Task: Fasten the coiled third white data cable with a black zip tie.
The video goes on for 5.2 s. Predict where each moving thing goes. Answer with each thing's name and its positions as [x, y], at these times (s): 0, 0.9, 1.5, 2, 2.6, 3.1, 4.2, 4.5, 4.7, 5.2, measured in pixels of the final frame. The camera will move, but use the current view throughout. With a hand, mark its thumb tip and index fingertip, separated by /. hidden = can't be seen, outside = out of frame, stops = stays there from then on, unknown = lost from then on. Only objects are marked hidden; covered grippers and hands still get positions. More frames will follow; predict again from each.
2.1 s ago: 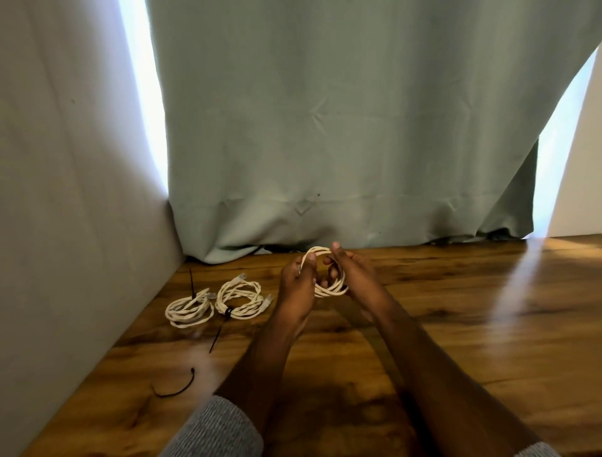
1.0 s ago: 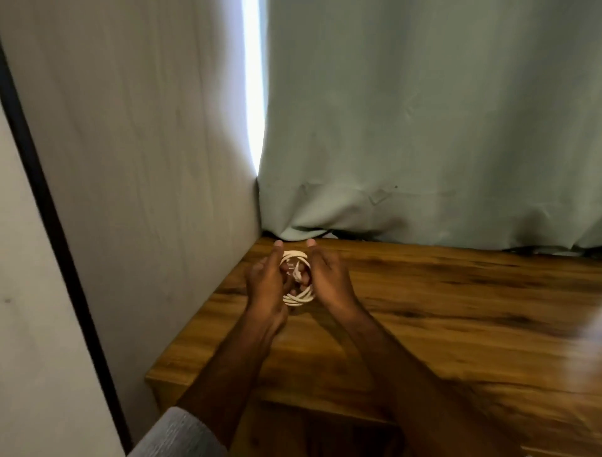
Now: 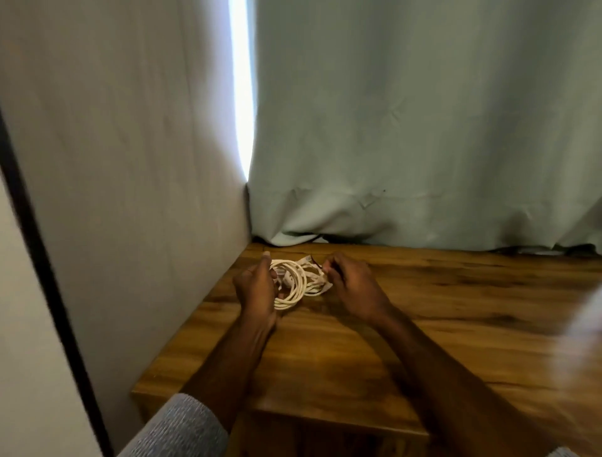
coiled white data cable: [286, 284] [359, 268] [363, 273] [373, 279] [378, 282] stops
black zip tie: hidden hidden [360, 245] [374, 246] [387, 252] [380, 256] [379, 262] stops
left hand: [271, 252]/[278, 267] [350, 242]/[355, 254] [361, 245]/[364, 255] [370, 250]/[379, 253] [385, 256]/[382, 259] [378, 259]/[379, 257] stops
right hand: [325, 267]/[323, 271] [365, 260]/[366, 259] [365, 255]/[363, 249] [371, 257]/[373, 249] [382, 255]/[382, 253] stops

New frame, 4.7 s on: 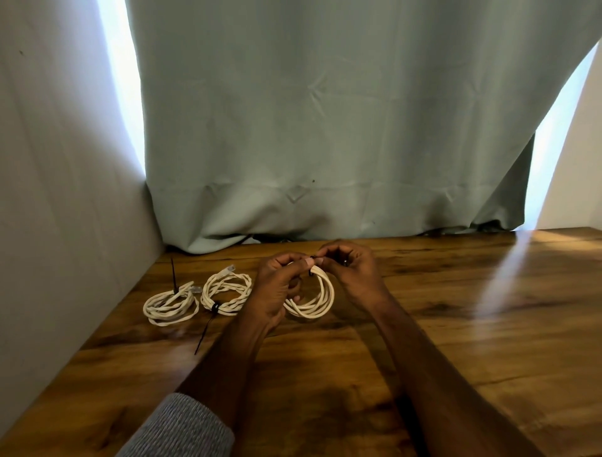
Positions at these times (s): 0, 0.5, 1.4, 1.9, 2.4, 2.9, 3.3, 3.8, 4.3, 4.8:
coiled white data cable: [309, 292] [311, 293] [306, 293] [308, 286] [319, 286] [322, 288] [315, 285] [324, 294] [321, 293] [318, 296]
black zip tie: [312, 268] [312, 267] [309, 272] [315, 255] [329, 255] [330, 255] [318, 259] [332, 261] [328, 263] [326, 261]
left hand: [310, 260]/[313, 263] [311, 262]/[314, 264] [309, 264]/[312, 266] [313, 259]/[312, 250] [326, 268]/[325, 253] [326, 265]/[330, 254] [316, 263]/[318, 255] [324, 263]/[328, 258] [320, 263]/[328, 260] [316, 265]/[325, 272]
right hand: [317, 262]/[316, 255] [315, 260]/[315, 254] [313, 259]/[309, 258] [323, 244]/[319, 249] [341, 235]/[332, 244] [338, 236]/[335, 240] [320, 257]/[319, 246] [337, 247]/[331, 259] [334, 249]/[333, 261] [330, 250]/[326, 258]

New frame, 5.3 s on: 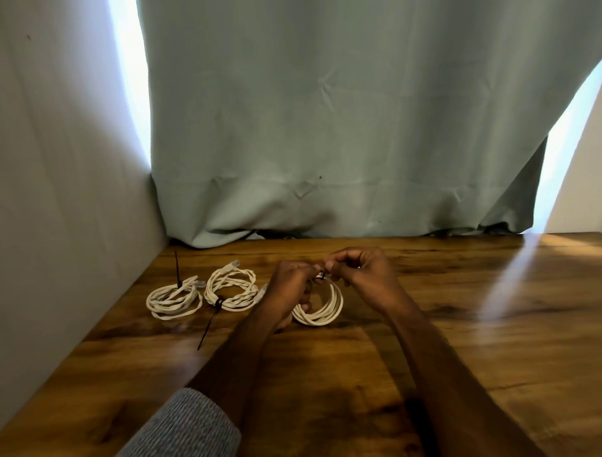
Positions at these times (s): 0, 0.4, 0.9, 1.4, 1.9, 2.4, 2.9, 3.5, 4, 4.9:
black zip tie: [322, 274] [324, 273] [323, 270] [324, 268] [323, 271] [330, 279] [335, 282] [333, 276] [329, 271] [320, 270]
left hand: [318, 265]/[326, 278] [315, 266]/[322, 274] [317, 265]/[325, 274] [316, 263]/[323, 275] [317, 265]/[324, 277] [321, 271]/[326, 279] [328, 274]/[326, 267] [324, 267]/[327, 272] [313, 259]/[320, 270] [297, 258]/[306, 266]
right hand: [329, 265]/[324, 261] [328, 272]/[326, 265] [333, 263]/[333, 259] [331, 264]/[331, 260] [329, 270]/[327, 268] [334, 282]/[329, 271] [337, 288]/[338, 277] [335, 282]/[334, 273] [334, 280]/[329, 265] [322, 278]/[321, 263]

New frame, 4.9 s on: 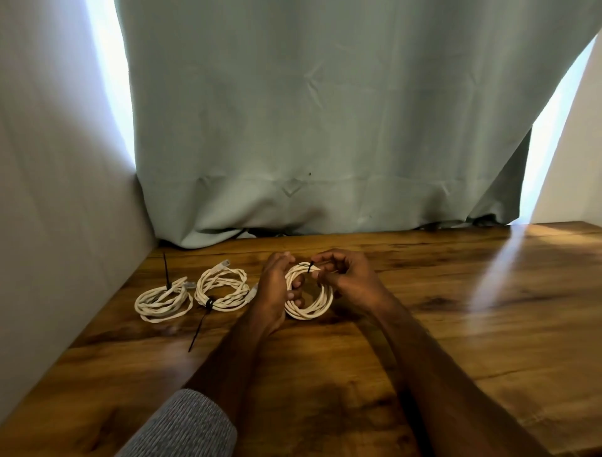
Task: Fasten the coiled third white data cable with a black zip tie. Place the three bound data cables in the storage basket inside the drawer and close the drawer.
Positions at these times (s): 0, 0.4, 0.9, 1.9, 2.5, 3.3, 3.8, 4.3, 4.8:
coiled white data cable: [309, 291] [308, 291] [323, 286] [284, 285] [333, 277] outside hidden outside outside
coiled white data cable: [223, 288] [223, 288] [223, 288] [234, 295] [275, 284] outside outside outside hidden
black zip tie: [310, 267] [312, 268] [333, 263] [293, 262] [346, 255] outside hidden hidden hidden
left hand: [287, 256]/[297, 263] [275, 245]/[293, 263] [288, 256]/[287, 265] [229, 288]/[219, 270] [268, 279]/[251, 285] outside/[576, 379] outside outside outside
right hand: [313, 275]/[311, 259] [311, 275]/[311, 261] [331, 270]/[333, 259] [292, 268]/[294, 258] [342, 261]/[350, 256] outside unknown

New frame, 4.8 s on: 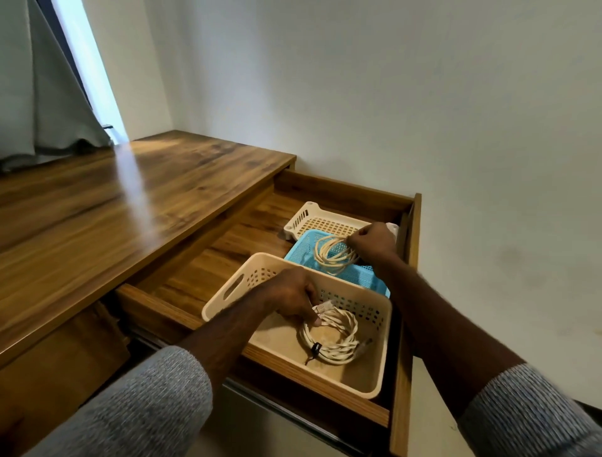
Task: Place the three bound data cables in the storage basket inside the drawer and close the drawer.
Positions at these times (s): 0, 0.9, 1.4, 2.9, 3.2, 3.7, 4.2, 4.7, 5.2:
coiled white data cable: [335, 253] [336, 266] stops
coiled white data cable: hidden hidden hidden hidden outside [1, 221] [341, 205] [349, 228] [355, 234]
left hand: [320, 325]/[320, 309] [290, 251]/[279, 258] outside unknown
right hand: [346, 239]/[351, 243] [335, 245]/[340, 239] [15, 227]/[22, 234] unknown

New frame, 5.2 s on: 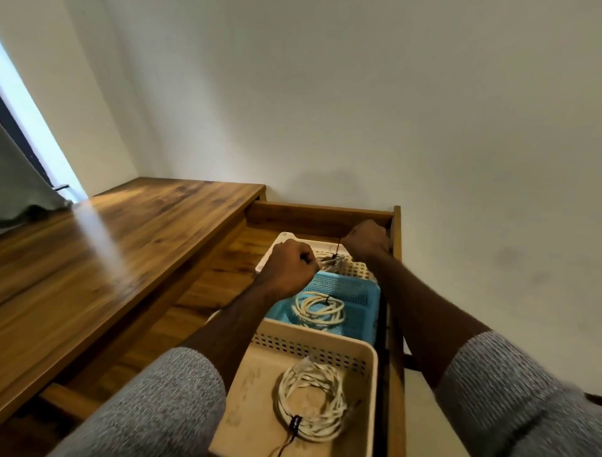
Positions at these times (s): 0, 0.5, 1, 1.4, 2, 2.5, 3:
wooden drawer: [268, 325] [268, 325] [278, 328] [246, 308] [197, 287] [186, 283] [187, 284]
left hand: [322, 261]/[316, 267] [437, 335]/[430, 320] [398, 373]/[403, 321] [311, 407]/[320, 351] [170, 409]/[172, 354] [112, 414]/[120, 356] [126, 407]/[123, 353]
right hand: [344, 242]/[347, 246] [410, 311]/[408, 303] [383, 347]/[383, 315] [305, 345]/[308, 310] [201, 333]/[203, 302] [143, 341]/[168, 300] [162, 328]/[169, 301]

